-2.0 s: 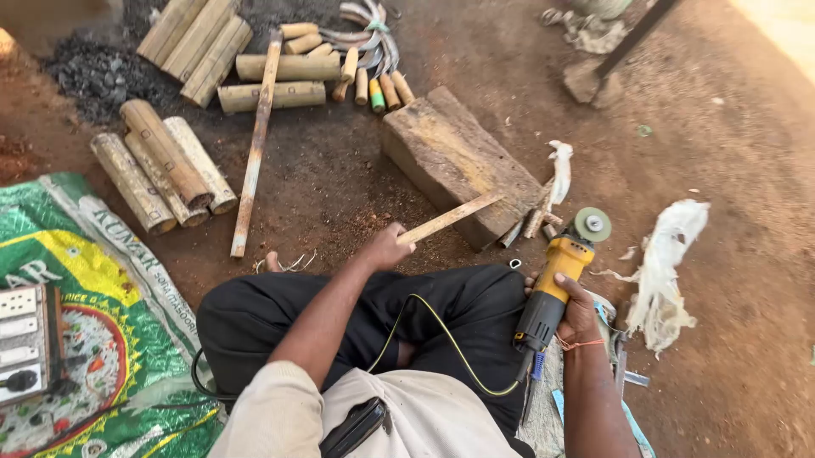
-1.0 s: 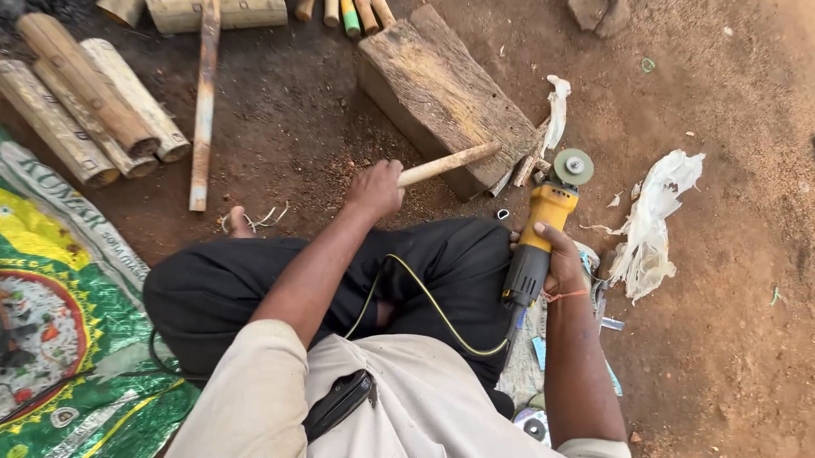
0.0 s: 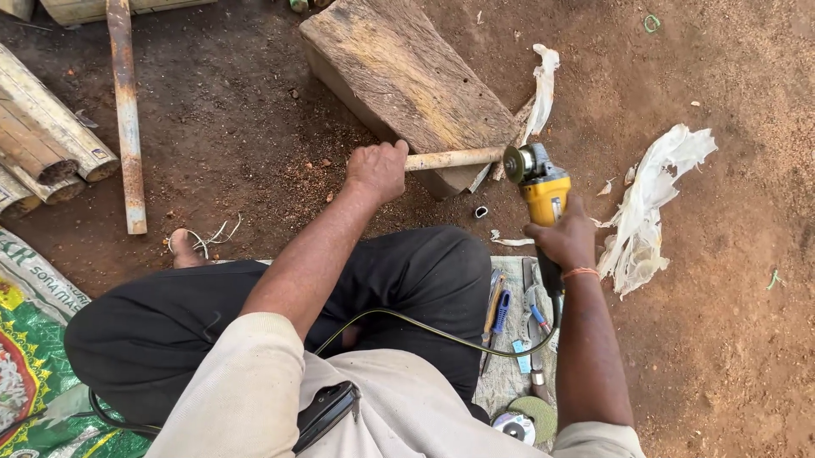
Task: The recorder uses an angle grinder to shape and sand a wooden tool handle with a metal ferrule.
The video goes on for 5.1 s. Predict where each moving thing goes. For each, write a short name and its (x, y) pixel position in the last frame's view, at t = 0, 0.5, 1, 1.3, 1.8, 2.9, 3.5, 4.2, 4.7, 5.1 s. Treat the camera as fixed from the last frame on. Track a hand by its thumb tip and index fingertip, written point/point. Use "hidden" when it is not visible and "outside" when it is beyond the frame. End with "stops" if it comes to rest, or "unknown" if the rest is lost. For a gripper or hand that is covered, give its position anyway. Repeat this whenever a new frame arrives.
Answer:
yellow and black angle grinder: (546, 207) (540, 197) (537, 194) (538, 198) (547, 195) (552, 188) (552, 187) (556, 189) (559, 194) (553, 186)
right hand: (526, 231)/(566, 203) (520, 219)/(556, 196) (518, 217)/(555, 191) (519, 221)/(555, 193) (527, 217)/(567, 196) (535, 211)/(577, 180) (537, 213)/(577, 179) (542, 216)/(580, 180) (539, 217)/(576, 187) (538, 211)/(571, 182)

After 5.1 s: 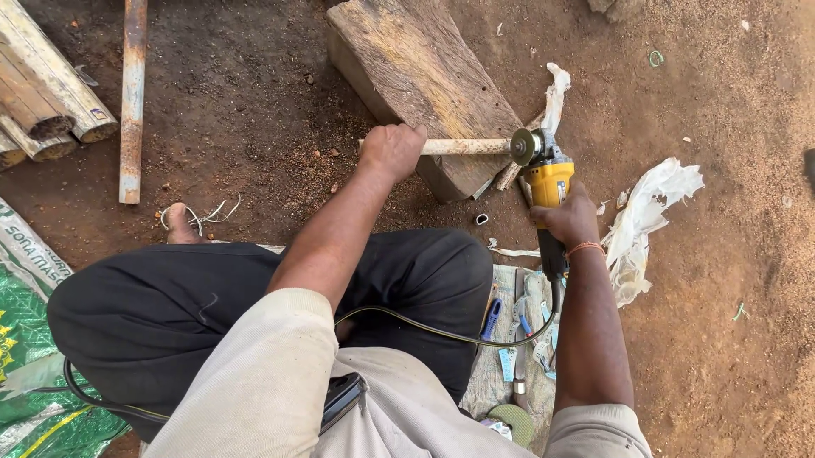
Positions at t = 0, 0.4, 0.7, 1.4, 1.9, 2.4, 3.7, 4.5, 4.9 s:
right hand: (532, 215)/(565, 192) (529, 213)/(562, 189) (530, 212)/(567, 184) (535, 216)/(569, 187) (536, 216)/(565, 188) (551, 202)/(566, 186) (533, 210)/(568, 183) stops

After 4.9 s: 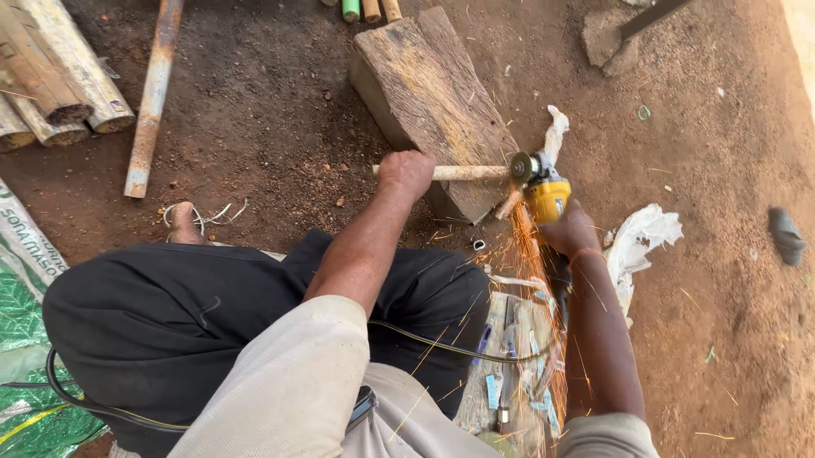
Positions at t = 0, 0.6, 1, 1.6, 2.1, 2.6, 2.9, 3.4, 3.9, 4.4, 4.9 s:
yellow and black angle grinder: (549, 210) (547, 214) (544, 222) (540, 221) (539, 223) (542, 224) (541, 221) (548, 219) (544, 222) stops
left hand: (416, 172)/(418, 162) (410, 181)/(416, 170) (437, 188)/(412, 179) (440, 187)/(414, 181) (439, 187)/(416, 180) (441, 197)/(421, 186) (439, 188)/(418, 178) (417, 172)/(418, 162) stops
right hand: (536, 233)/(563, 212) (533, 234)/(562, 215) (526, 241)/(552, 220) (524, 240)/(557, 220) (521, 240)/(555, 220) (527, 244)/(555, 223) (526, 240)/(555, 221) (533, 237)/(558, 220) (528, 242)/(553, 220) stops

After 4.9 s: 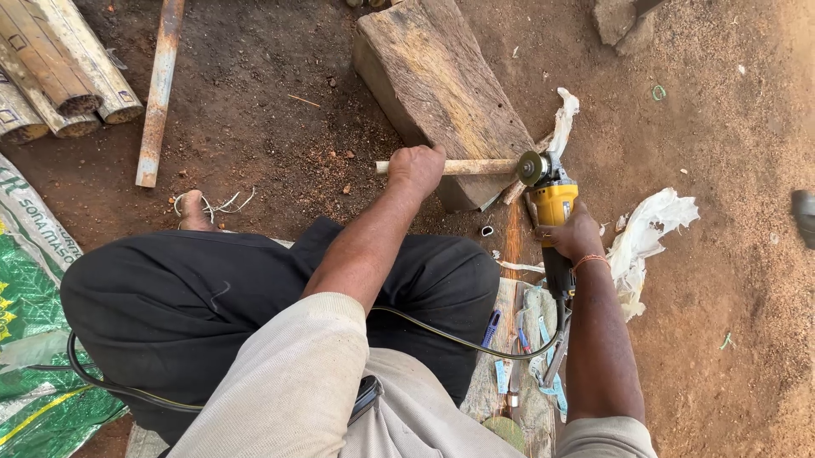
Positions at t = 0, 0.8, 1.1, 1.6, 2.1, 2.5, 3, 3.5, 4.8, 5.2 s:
yellow and black angle grinder: (554, 214) (553, 215) (554, 216) (555, 214) (562, 238) (550, 269) (547, 265) (544, 257) (572, 229) (558, 203)
short rusty cream-coloured pipe: (453, 167) (453, 167) (454, 168) (455, 168) (452, 168) (461, 170) (502, 144) (497, 141) (472, 156) (463, 154)
left hand: (422, 167)/(425, 154) (425, 169)/(426, 159) (424, 169)/(426, 157) (423, 167)/(427, 158) (427, 166)/(433, 147) (434, 188)/(433, 170) (451, 169)/(460, 158) (449, 169)/(452, 148) (416, 163)/(425, 150) (416, 160)/(419, 152)
right hand: (537, 235)/(572, 210) (537, 233)/(571, 211) (537, 236)/(572, 212) (539, 232)/(574, 212) (543, 253)/(561, 239) (542, 272)/(529, 262) (542, 267)/(523, 261) (536, 259)/(523, 254) (553, 241)/(586, 223) (541, 220)/(575, 201)

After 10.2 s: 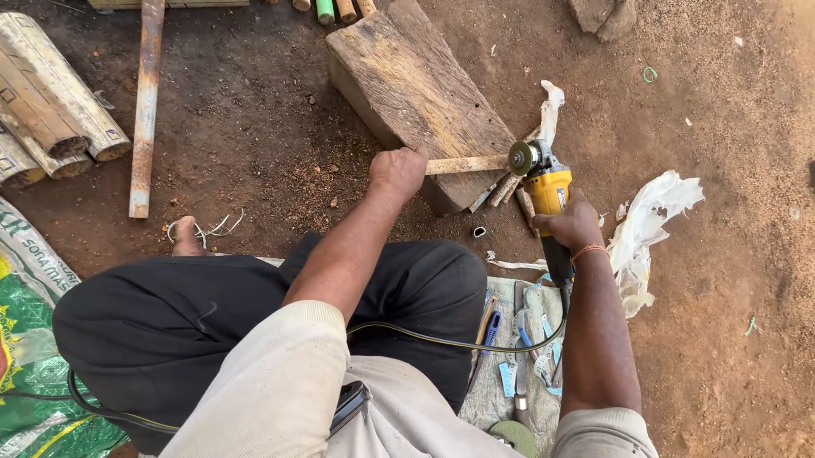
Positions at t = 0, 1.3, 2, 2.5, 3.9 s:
yellow and black angle grinder: (548, 202) (551, 202) (550, 204) (553, 237) (560, 221)
short rusty cream-coloured pipe: (452, 165) (457, 164) (455, 162) (376, 130) (289, 92)
left hand: (412, 166)/(411, 160) (416, 168)/(415, 161) (417, 162)/(420, 161) (354, 174)/(348, 154) (296, 142)/(276, 133)
right hand: (535, 223)/(562, 200) (536, 221)/(571, 195) (537, 221)/(564, 200) (549, 236)/(531, 225) (566, 216)/(542, 207)

